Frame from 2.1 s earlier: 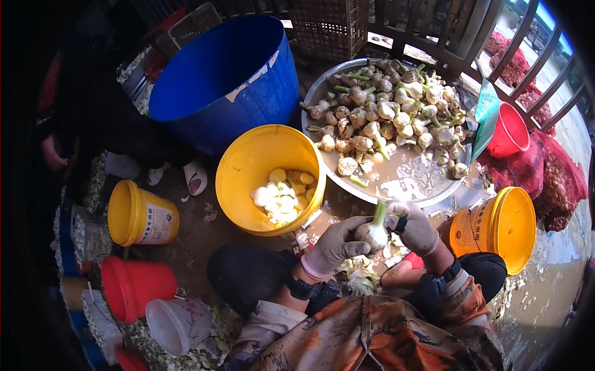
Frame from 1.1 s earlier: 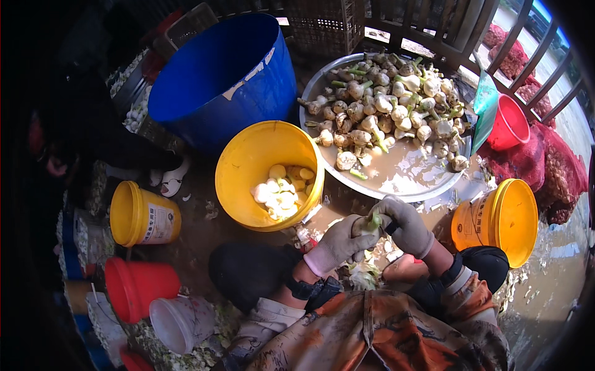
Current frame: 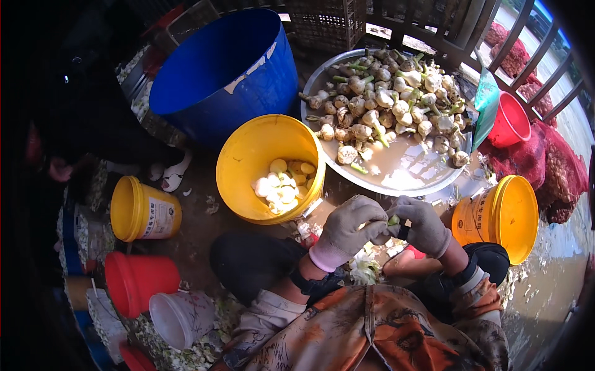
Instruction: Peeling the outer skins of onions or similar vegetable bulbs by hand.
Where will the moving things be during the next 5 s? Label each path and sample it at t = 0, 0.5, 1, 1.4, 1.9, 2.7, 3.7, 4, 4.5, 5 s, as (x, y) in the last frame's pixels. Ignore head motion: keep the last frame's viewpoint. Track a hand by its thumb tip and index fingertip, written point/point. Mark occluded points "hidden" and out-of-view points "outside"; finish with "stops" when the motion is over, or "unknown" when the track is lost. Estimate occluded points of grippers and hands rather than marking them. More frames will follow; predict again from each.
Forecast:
garlic bulb with green stem: (388, 225) (404, 196) (409, 199) hidden hidden hidden hidden hidden hidden hidden
garlic bulb with green stem: (347, 155) (347, 155) (347, 155) (347, 155) (366, 185) (372, 215) (391, 213) (390, 212) (389, 212) (393, 221)
left hand: (383, 228)/(384, 213) (387, 261)/(388, 243) (380, 251)/(377, 241) (374, 238)/(367, 226) (358, 205)/(360, 200) (362, 219)/(380, 210) (379, 226)/(377, 208) (380, 229)/(377, 220) (381, 230)/(379, 223) (385, 224)/(381, 213)
right hand: (387, 231)/(386, 220) (420, 183)/(414, 193) (433, 184)/(427, 191) (446, 176)/(448, 161) (366, 191)/(367, 179) (387, 209)/(384, 208) (402, 210)/(399, 201) (398, 211)/(393, 204) (398, 211)/(395, 205) (403, 211)/(401, 211)

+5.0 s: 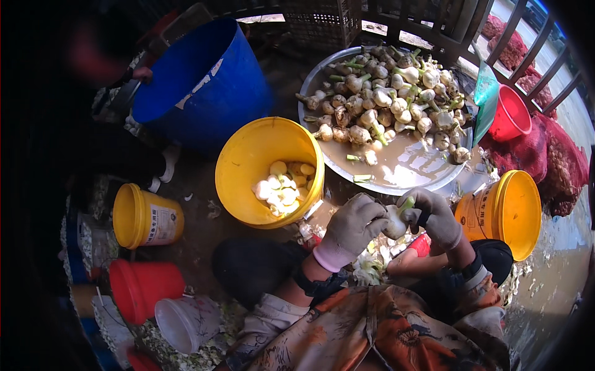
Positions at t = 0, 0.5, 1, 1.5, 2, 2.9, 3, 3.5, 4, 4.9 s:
garlic bulb with green stem: (394, 222) (384, 212) (378, 212) (392, 235) (400, 208) (395, 193) (393, 196) (394, 191) (371, 169) hidden
left hand: (386, 225)/(382, 213) (391, 230)/(382, 197) (374, 220)/(375, 198) (398, 255)/(398, 226) (372, 241)/(363, 227) (388, 262)/(385, 256) (378, 261)/(375, 251) (384, 247)/(385, 236) (359, 248)/(355, 239) (379, 220)/(358, 189)
right hand: (405, 211)/(402, 211) (401, 204)/(398, 202) (394, 209)/(390, 204) (389, 213)/(387, 194) (408, 208)/(405, 202) (407, 193)/(403, 198) (412, 185)/(410, 193) (406, 174)/(410, 187) (392, 169)/(386, 168) (371, 193)/(375, 193)

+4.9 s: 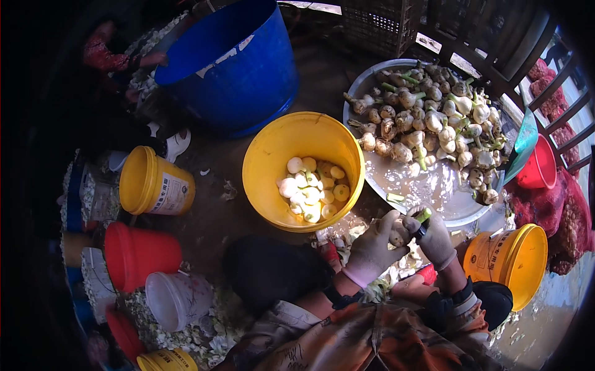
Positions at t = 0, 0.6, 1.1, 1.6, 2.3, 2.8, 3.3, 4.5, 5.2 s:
garlic bulb with long green stem: (402, 231) (404, 250) (406, 252) (420, 240) (418, 231) (289, 128) hidden hidden hidden
garlic bulb with green stem: hidden hidden hidden hidden hidden hidden (398, 224) (407, 266) (424, 237)
left hand: (405, 248)/(392, 213) (406, 264)/(420, 248) (403, 251)/(405, 249) (408, 255)/(412, 235) (412, 259)/(403, 234) (390, 245)/(389, 238) (404, 239)/(395, 208) (407, 252)/(413, 234) (419, 251)/(419, 228)
right hand: (405, 221)/(408, 221) (418, 245)/(415, 241) (418, 260)/(421, 238) (428, 241)/(425, 238) (439, 219)/(437, 228) (419, 162)/(425, 153) (418, 225)/(417, 211) (417, 261)/(414, 248) (433, 236)/(431, 231)

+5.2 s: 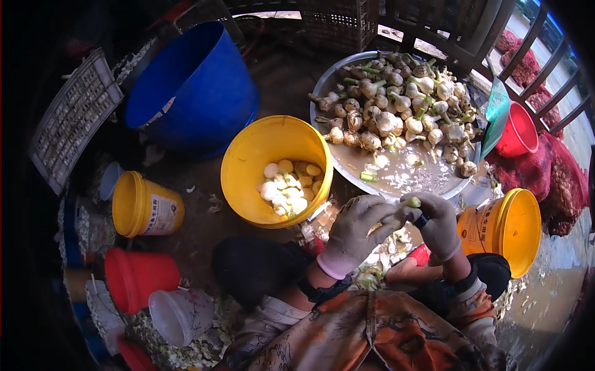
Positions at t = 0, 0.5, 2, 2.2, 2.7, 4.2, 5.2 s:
garlic bulb with green stem: hidden hidden hidden hidden (366, 200) (374, 227) (388, 219)
left hand: (393, 227)/(388, 205) (390, 230)/(392, 221) (368, 239)/(365, 227) (367, 233)/(363, 223) (377, 215)/(367, 208) (384, 237)/(382, 216) (365, 240)/(358, 232)
right hand: (405, 211)/(403, 206) (408, 201)/(404, 207) (383, 164)/(389, 157) (365, 163)/(377, 156) (381, 210)/(378, 205) (393, 235)/(390, 207) (402, 223)/(402, 215)

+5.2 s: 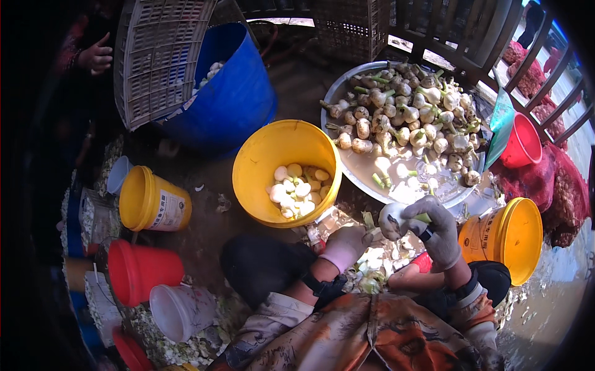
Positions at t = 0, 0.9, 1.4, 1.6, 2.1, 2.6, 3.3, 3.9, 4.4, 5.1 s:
garlic bulb with long green stem: (382, 164) (382, 164) (382, 164) (373, 202) (382, 219) (382, 230) (407, 212) (284, 184) hidden hidden
left hand: (370, 243)/(363, 235) (397, 241)/(379, 204) (358, 218)/(361, 206) (370, 224)/(355, 195) (391, 234)/(373, 199) (380, 235)/(389, 224) (386, 267)/(385, 255) (321, 196)/(345, 187) (400, 229)/(393, 206) (388, 220)/(395, 224)
right hand: (407, 223)/(407, 216) (406, 205)/(402, 209) (386, 184)/(390, 184) (398, 210)/(390, 201) (387, 213)/(386, 210) (398, 223)/(397, 213) (421, 203)/(417, 208) (419, 194)/(428, 189) (411, 215)/(406, 205) (419, 205)/(416, 200)

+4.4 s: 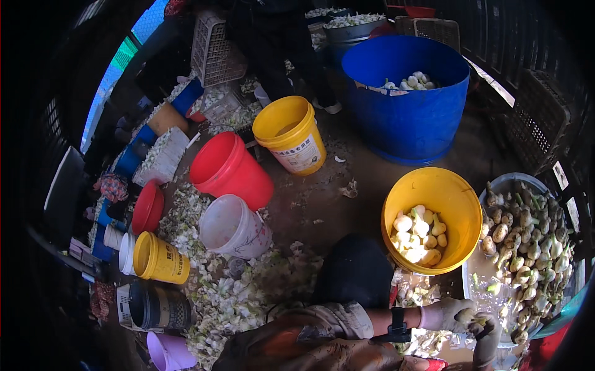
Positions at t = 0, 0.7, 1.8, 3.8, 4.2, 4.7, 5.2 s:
garlic bulb with green stem: (474, 323) (467, 320) (463, 316) (479, 321) (379, 215) hidden hidden
left hand: (462, 331)/(472, 310) (470, 321)/(467, 326) (465, 311)/(467, 312) (420, 340)/(429, 330) (437, 336)/(442, 321) (464, 322)/(468, 301) (460, 321)/(471, 295)
right hand: (473, 327)/(478, 317) (483, 324)/(484, 318) (471, 320)/(474, 310) (495, 320)/(489, 322) (486, 284)/(489, 280) (476, 307)/(468, 306) (471, 305)/(470, 305)

